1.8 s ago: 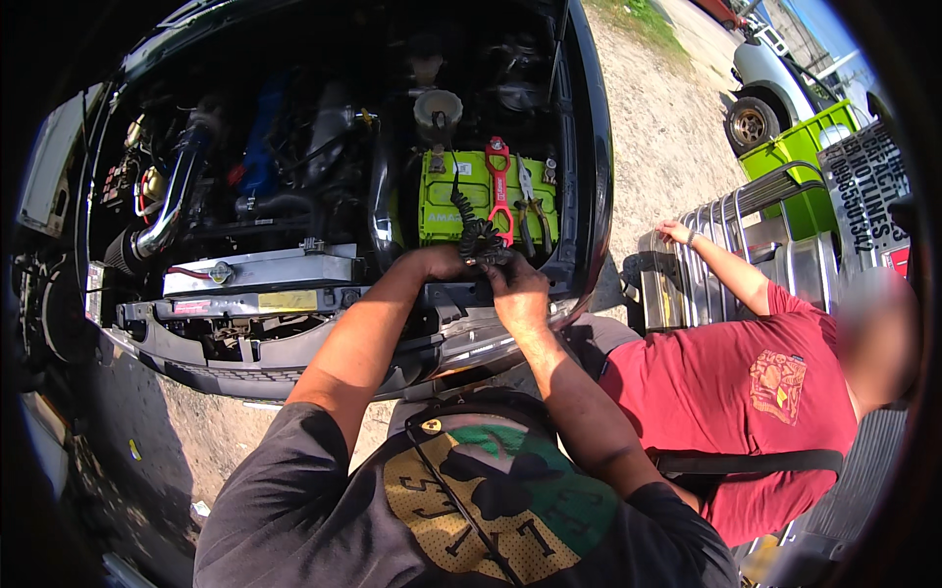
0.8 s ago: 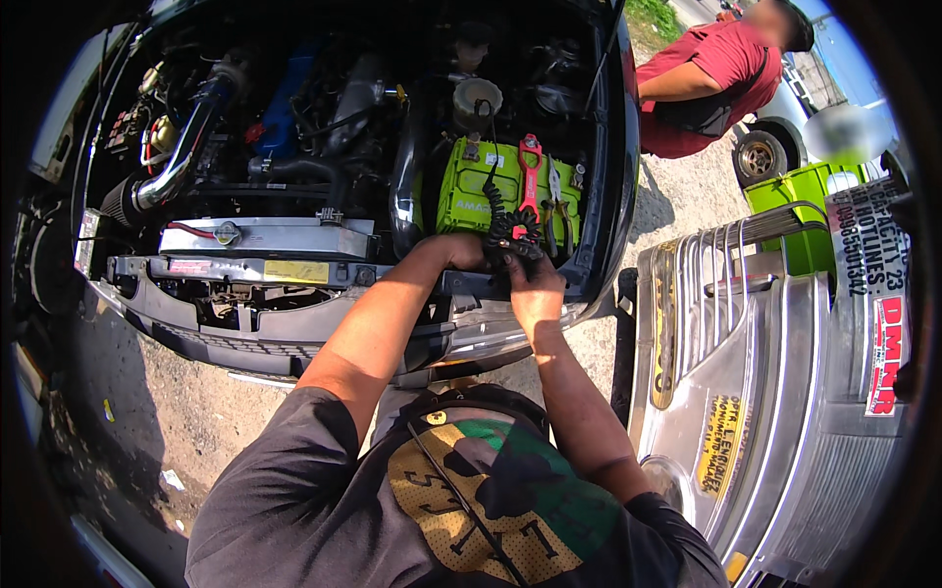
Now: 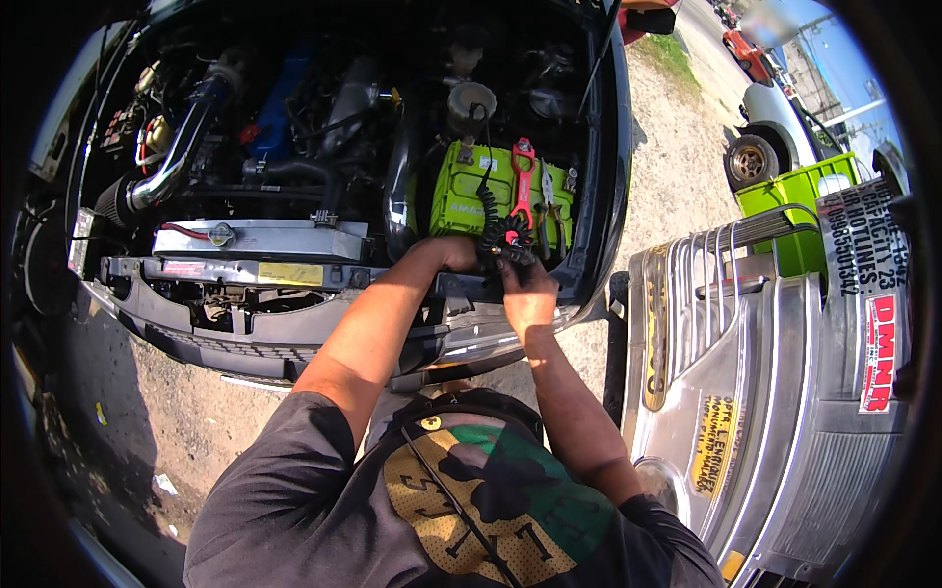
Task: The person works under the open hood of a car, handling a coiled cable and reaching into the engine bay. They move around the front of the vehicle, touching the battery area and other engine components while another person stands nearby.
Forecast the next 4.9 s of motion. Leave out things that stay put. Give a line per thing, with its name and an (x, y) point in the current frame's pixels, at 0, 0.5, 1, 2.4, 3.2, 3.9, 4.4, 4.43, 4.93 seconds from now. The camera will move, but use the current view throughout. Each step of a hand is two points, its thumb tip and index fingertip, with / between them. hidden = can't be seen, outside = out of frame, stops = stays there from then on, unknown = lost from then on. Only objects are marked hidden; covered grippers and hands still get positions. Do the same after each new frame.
circuit test light with black coiled cable: (503, 240) (502, 240) (502, 239) (504, 239) (504, 245) (506, 244) (503, 256) (502, 256) (491, 262)

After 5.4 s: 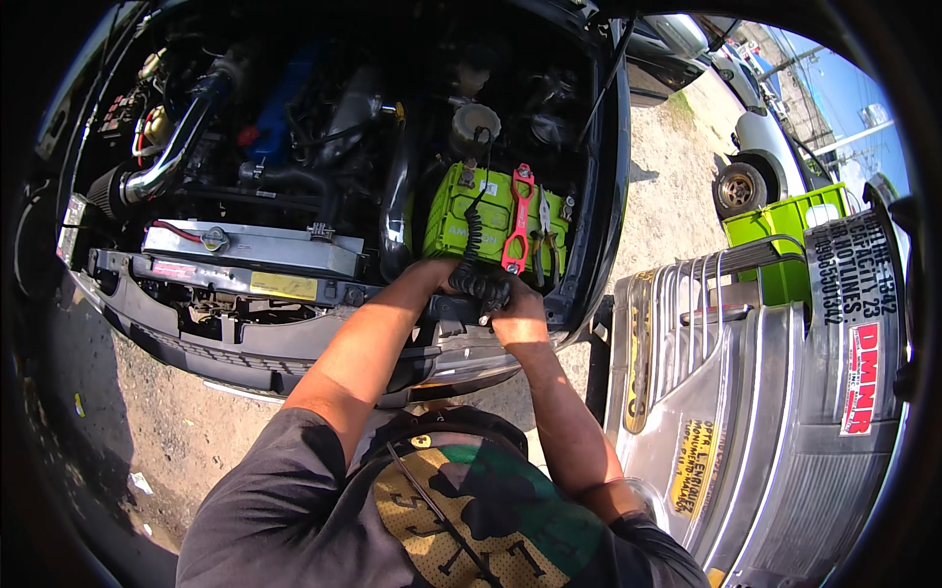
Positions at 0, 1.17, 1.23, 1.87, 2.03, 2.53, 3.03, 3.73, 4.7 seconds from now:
circuit test light with black coiled cable: (480, 279) (467, 143) (466, 149) (530, 214) (532, 219) (528, 222) (526, 220) (517, 224) (512, 212)
left hand: (480, 296)/(485, 285) (477, 293)/(465, 283) (477, 294)/(465, 284) (472, 294)/(472, 283) (473, 295)/(475, 285) (477, 295)/(471, 284) (473, 295)/(478, 284) (475, 287)/(463, 281) (474, 285)/(463, 275)
right hand: (492, 295)/(494, 276) (494, 142)/(473, 135) (492, 142)/(475, 137) (579, 204)/(585, 191) (581, 212)/(588, 201) (570, 223)/(580, 212) (572, 214)/(577, 194) (578, 210)/(578, 208) (576, 210)/(572, 208)

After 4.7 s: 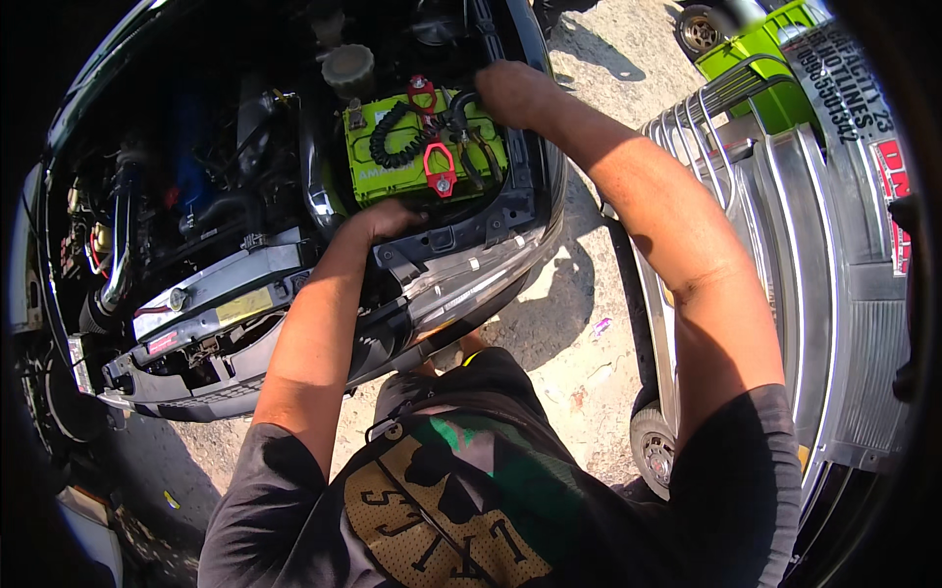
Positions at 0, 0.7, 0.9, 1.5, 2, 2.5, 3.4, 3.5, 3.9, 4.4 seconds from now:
circuit test light with black coiled cable: (427, 128) (438, 115) (443, 117) (448, 125) (454, 123) (446, 127) (461, 186) (458, 191) (446, 199) (445, 201)
left hand: (430, 217)/(422, 211) (437, 222)/(429, 216) (435, 220)/(432, 212) (439, 223)/(430, 221) (445, 218)/(432, 218) (445, 219)/(440, 213) stops
right hand: (493, 95)/(491, 94) (505, 76)/(512, 67) (511, 75)/(509, 71) (509, 69)/(503, 70) (520, 65)/(516, 65) (504, 98)/(513, 86) (459, 196)/(455, 176) (461, 198)/(457, 178) (459, 205)/(461, 185) (455, 208)/(454, 187)

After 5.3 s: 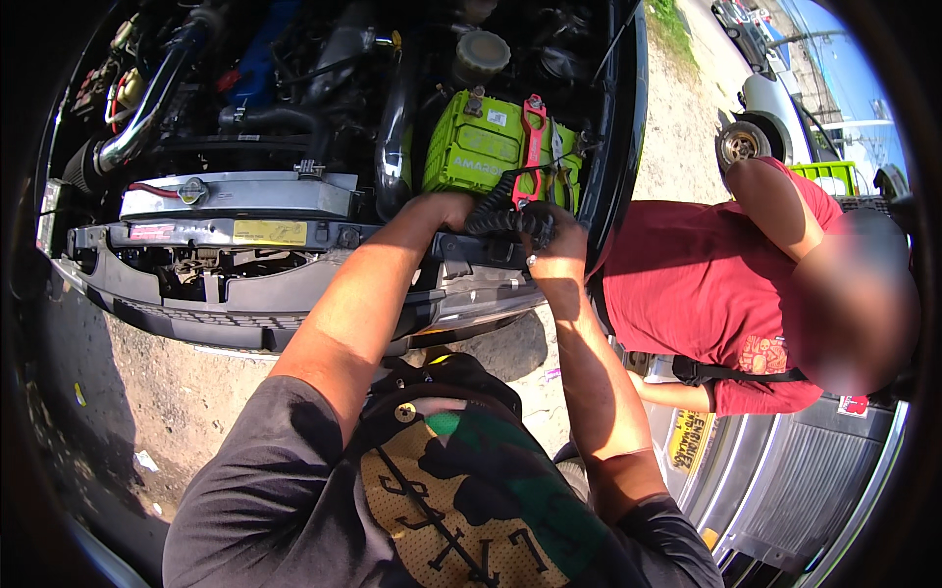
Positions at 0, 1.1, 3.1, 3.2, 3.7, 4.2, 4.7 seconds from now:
circuit test light with black coiled cable: (514, 219) (471, 176) (465, 182) (466, 182) (492, 180) (489, 181) (486, 191)
left hand: (478, 235)/(484, 225) (479, 225)/(482, 212) (480, 231)/(479, 217) (479, 230)/(478, 216) (497, 228)/(491, 217) (488, 223)/(479, 209) (477, 229)/(478, 209)
right hand: (525, 230)/(529, 209) (484, 200)/(500, 184) (480, 204)/(498, 187) (481, 203)/(498, 186) (497, 200)/(507, 179) (498, 204)/(507, 180) (495, 210)/(504, 184)

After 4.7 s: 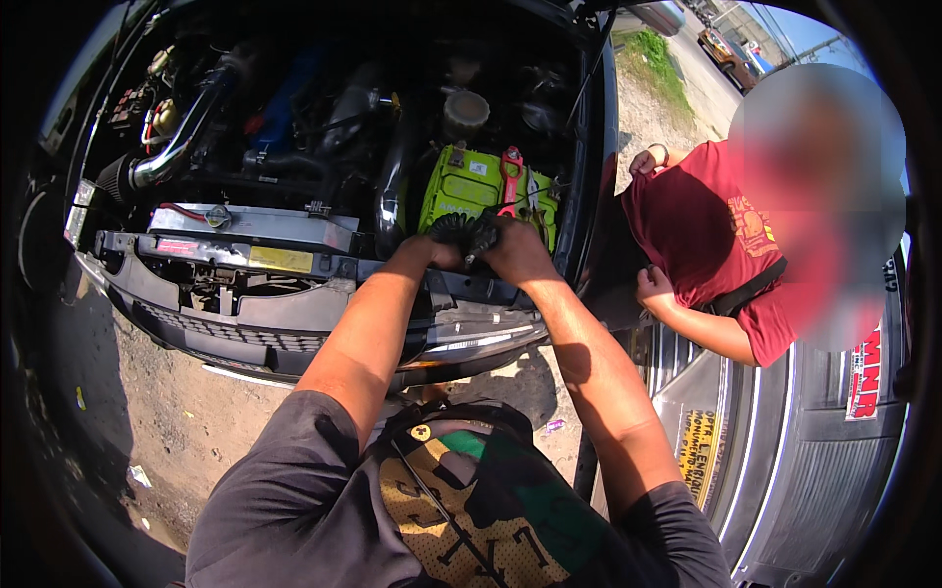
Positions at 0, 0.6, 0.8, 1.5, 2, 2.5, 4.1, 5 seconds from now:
circuit test light with black coiled cable: (469, 232) (467, 231) (476, 230) (464, 232) (466, 231) (598, 276) (570, 325) (570, 330)
left hand: (468, 273)/(470, 256) (468, 274)/(469, 256) (475, 272)/(476, 253) (473, 271)/(472, 255) (471, 268)/(466, 255) (442, 280)/(435, 281) (443, 291)/(430, 293) (454, 286)/(443, 284)
right hand: (477, 249)/(486, 226) (480, 250)/(490, 224) (481, 250)/(489, 226) (479, 248)/(486, 227) (480, 242)/(491, 221) (562, 286)/(569, 273) (540, 352)/(536, 336) (531, 363)/(533, 334)

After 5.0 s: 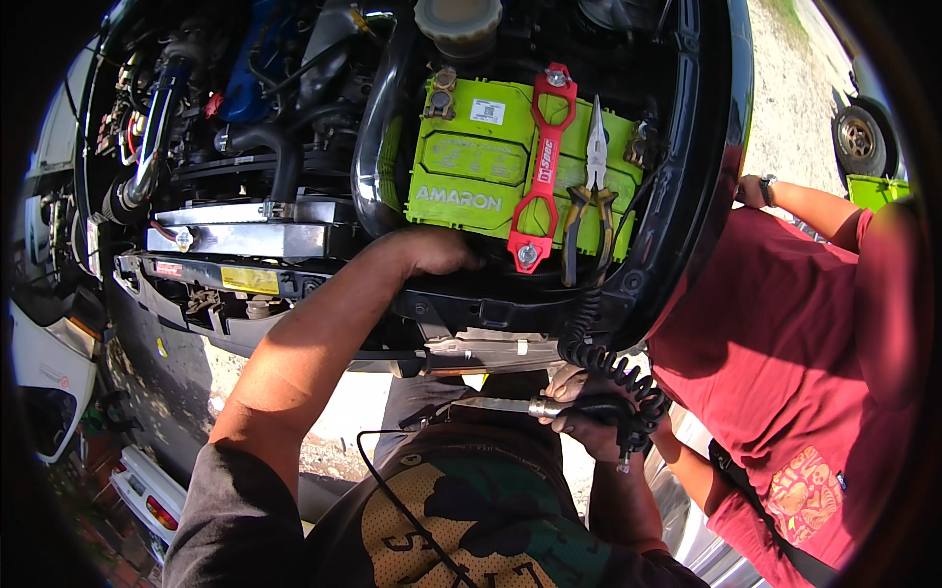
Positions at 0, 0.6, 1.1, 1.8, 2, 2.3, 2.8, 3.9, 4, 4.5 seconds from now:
circuit test light with black coiled cable: (609, 397) (599, 405) (595, 409) (600, 411) (601, 409) (600, 412) (603, 402) (531, 369) (539, 389) (600, 473)
left hand: (485, 266)/(479, 253) (489, 261)/(492, 247) (495, 258)/(493, 243) (494, 255)/(492, 238) (490, 254)/(494, 244) (486, 259)/(496, 244) (396, 254)/(405, 239) (403, 289)/(409, 278) (418, 266)/(423, 255) (461, 262)/(459, 253)
right hand: (542, 431)/(553, 397) (532, 440)/(546, 406) (531, 434)/(542, 406) (532, 435)/(549, 404) (534, 433)/(550, 404) (533, 435)/(549, 402) (532, 450)/(549, 402) (502, 395)/(517, 359) (500, 414)/(519, 387) (537, 468)/(558, 461)

